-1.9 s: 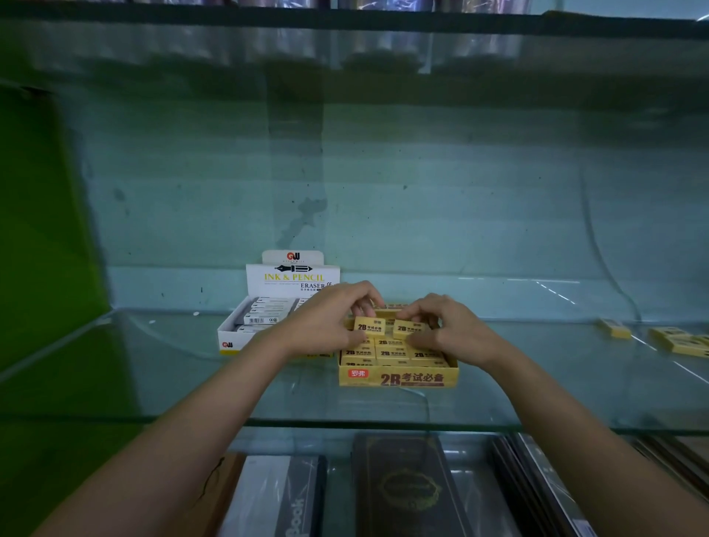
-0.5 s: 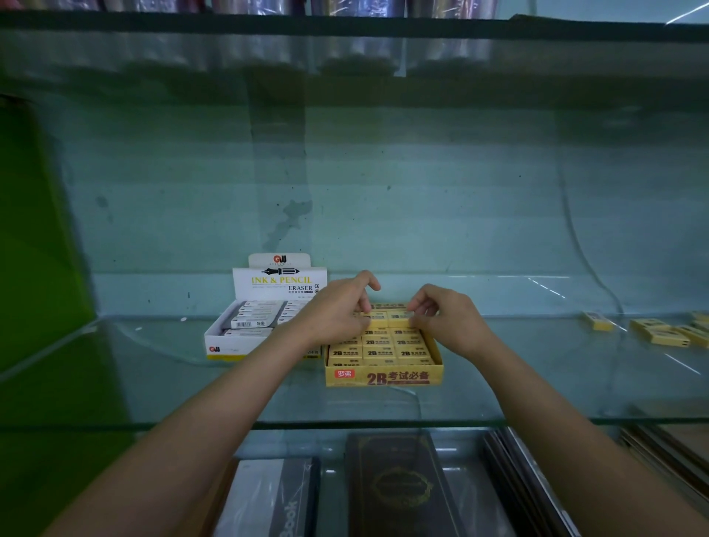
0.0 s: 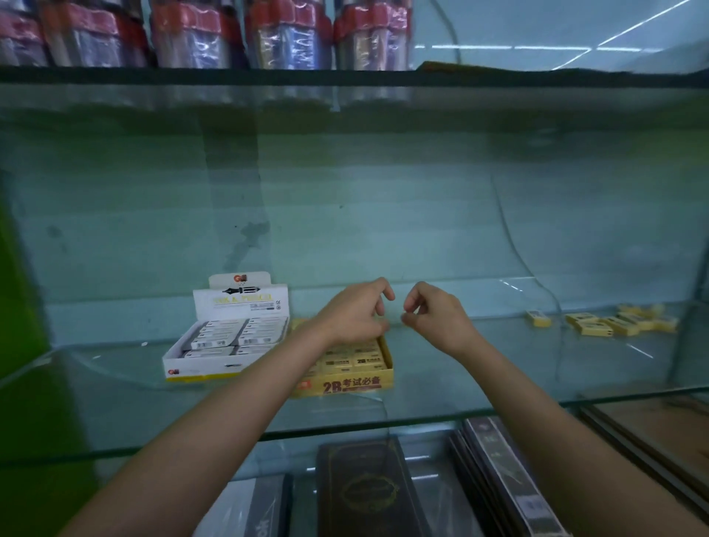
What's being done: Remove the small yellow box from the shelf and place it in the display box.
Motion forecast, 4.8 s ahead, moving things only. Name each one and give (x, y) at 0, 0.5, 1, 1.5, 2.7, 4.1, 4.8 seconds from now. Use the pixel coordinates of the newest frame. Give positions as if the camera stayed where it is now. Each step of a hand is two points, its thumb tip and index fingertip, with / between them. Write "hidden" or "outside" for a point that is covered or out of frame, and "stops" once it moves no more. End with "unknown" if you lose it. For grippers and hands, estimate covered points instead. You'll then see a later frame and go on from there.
small yellow 2B eraser box: (538, 319) (538, 319) (507, 318) (471, 318) (318, 331) (316, 338) (305, 335)
small yellow 2B eraser box: hidden hidden hidden (490, 323) (342, 331) (347, 335) (332, 334)
left hand: (386, 321)/(393, 297) (548, 323)/(554, 312) (536, 323)/(539, 318) (473, 331)/(484, 296) (322, 339)/(325, 311) (310, 345)/(320, 319) (310, 346)/(320, 310)
right hand: (405, 313)/(406, 306) (562, 323)/(561, 314) (569, 332)/(568, 320) (487, 336)/(489, 312) (341, 345)/(340, 315) (349, 335)/(346, 320) (364, 330)/(349, 334)

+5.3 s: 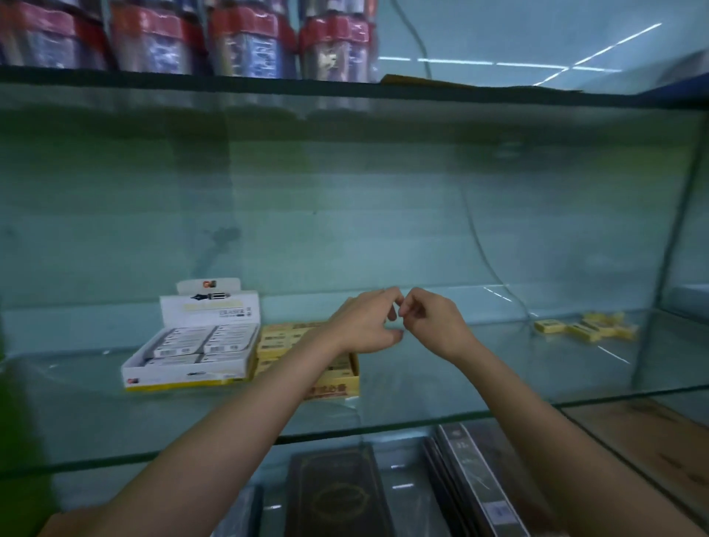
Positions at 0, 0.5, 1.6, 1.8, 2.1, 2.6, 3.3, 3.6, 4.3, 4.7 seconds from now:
small yellow 2B eraser box: hidden hidden (414, 323) (352, 318) (285, 319) (292, 337) (290, 335) (286, 336) (282, 337) (275, 350)
small yellow 2B eraser box: hidden hidden (431, 322) (378, 320) (321, 324) (306, 335) (312, 334) (310, 334) (312, 334) (334, 334)
left hand: (400, 332)/(402, 311) (548, 333)/(551, 323) (427, 336)/(426, 315) (359, 330)/(363, 310) (290, 328)/(291, 310) (294, 352)/(296, 317) (288, 346)/(296, 317) (296, 341)/(294, 310) (283, 348)/(294, 308) (283, 364)/(290, 316)
right hand: (410, 320)/(402, 315) (560, 328)/(550, 323) (427, 334)/(428, 311) (375, 330)/(371, 306) (317, 328)/(314, 308) (307, 343)/(302, 313) (314, 345)/(304, 320) (306, 341)/(308, 317) (310, 344)/(303, 329) (331, 337)/(327, 327)

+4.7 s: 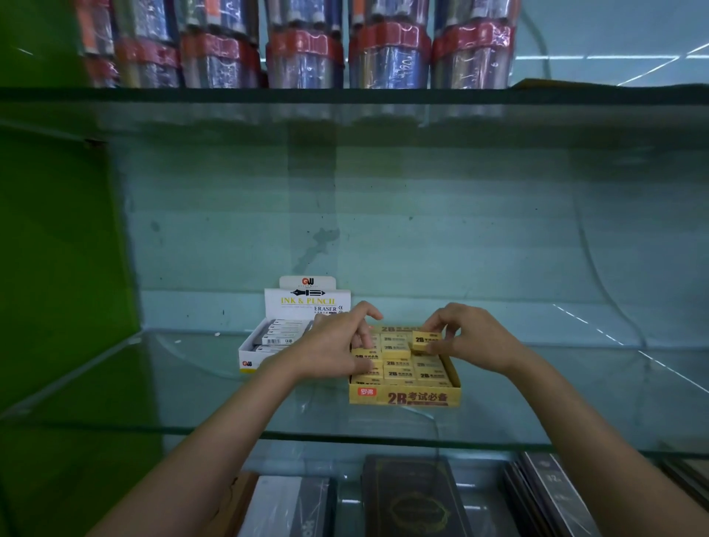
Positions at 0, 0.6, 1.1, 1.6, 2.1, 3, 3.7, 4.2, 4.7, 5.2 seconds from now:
small yellow 2B eraser box: hidden hidden hidden hidden (682, 359) (426, 323) (393, 341) (380, 329) stops
small yellow 2B eraser box: hidden hidden hidden hidden (700, 366) (452, 326) (417, 337) (417, 339) (415, 342) (419, 331)
left hand: (378, 365)/(385, 319) (461, 355)/(461, 313) (649, 366)/(653, 336) outside (690, 368)/(688, 331) (433, 339)/(444, 295) (397, 353)/(405, 309) (379, 309)/(388, 316) (388, 314)/(394, 316) (385, 314)/(394, 316)
right hand: (425, 344)/(420, 333) (462, 333)/(455, 325) (647, 358)/(642, 354) outside (708, 381)/(691, 348) (455, 341)/(444, 312) (415, 348)/(407, 322) (413, 348)/(407, 330) (404, 356)/(400, 329) (422, 319)/(416, 322)

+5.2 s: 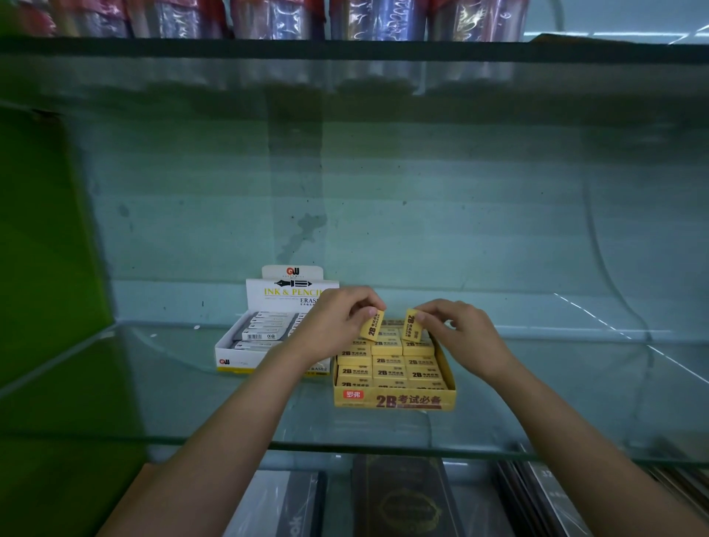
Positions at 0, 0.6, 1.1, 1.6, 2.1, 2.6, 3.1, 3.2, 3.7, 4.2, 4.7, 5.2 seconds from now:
small yellow 2B eraser box: (372, 324) (377, 327) (380, 328) (380, 330) (390, 355) stops
small yellow 2B eraser box: (412, 326) (417, 328) (413, 328) (411, 335) (422, 357) stops
small yellow 2B eraser box: hidden hidden hidden hidden hidden hidden hidden hidden hidden outside (663, 326) (557, 304)
small yellow 2B eraser box: hidden hidden hidden hidden hidden hidden hidden hidden hidden outside (687, 324) (581, 304)
left hand: (376, 307)/(386, 309) (371, 324)/(382, 308) (371, 320)/(382, 318) (375, 331)/(387, 314) (389, 361)/(402, 329) (400, 362)/(411, 321) (549, 347)/(553, 322) (591, 350)/(597, 324) outside (704, 343)/outside (672, 355)/(666, 333) (562, 334)/(564, 299)
right hand: (416, 313)/(409, 316) (414, 328)/(412, 317) (411, 332)/(405, 319) (409, 334)/(405, 326) (422, 357)/(418, 348) (431, 357)/(428, 357) (550, 340)/(547, 332) (593, 343)/(592, 336) outside outside (689, 341)/(679, 306) (576, 325)/(576, 291)

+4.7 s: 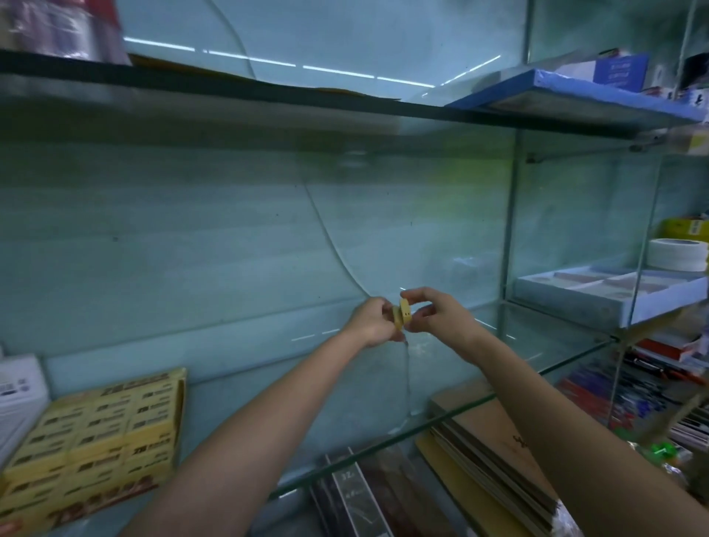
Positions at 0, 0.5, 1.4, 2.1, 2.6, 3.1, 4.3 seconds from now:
small yellow 2B eraser box: (397, 316) (298, 320) (70, 387) (87, 398) (94, 397) (81, 400) (74, 408)
small yellow 2B eraser box: (405, 311) (310, 318) (116, 378) (127, 390) (130, 393) (125, 388) (120, 400)
left hand: (404, 338)/(400, 320) (305, 350)/(304, 314) (89, 413)/(79, 369) (92, 419)/(98, 375) (80, 388)/(102, 389) (68, 390)/(78, 403) (52, 411)/(79, 377)
right hand: (408, 325)/(400, 297) (310, 339)/(302, 307) (119, 399)/(98, 357) (110, 408)/(103, 368) (126, 368)/(138, 386) (131, 359)/(140, 394) (140, 396)/(110, 397)

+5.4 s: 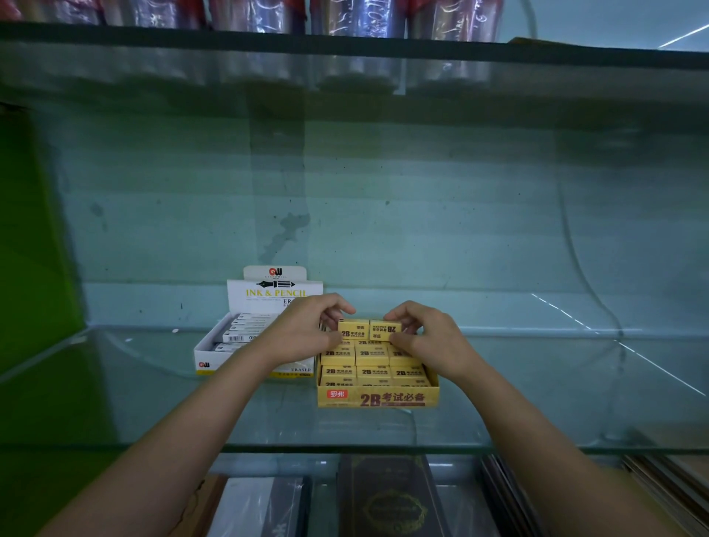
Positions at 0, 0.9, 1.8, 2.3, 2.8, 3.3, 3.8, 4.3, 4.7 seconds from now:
small yellow 2B eraser box: (353, 330) (354, 329) (353, 329) (351, 324) (352, 327) (345, 365) (336, 364) stops
small yellow 2B eraser box: (385, 331) (383, 325) (384, 330) (382, 326) (394, 326) (381, 365) (373, 364) stops
left hand: (339, 336)/(355, 313) (341, 331)/(353, 320) (342, 334)/(352, 324) (348, 330)/(354, 321) (350, 335)/(354, 322) (349, 374)/(351, 347) (358, 412)/(341, 348) (350, 373)/(325, 327) (234, 289)/(245, 313)
right hand: (389, 332)/(382, 318) (386, 322)/(371, 306) (385, 336)/(380, 322) (385, 331)/(381, 319) (396, 330)/(393, 319) (382, 365)/(378, 347) (386, 348)/(375, 332) (372, 349)/(375, 326) (379, 333)/(384, 323)

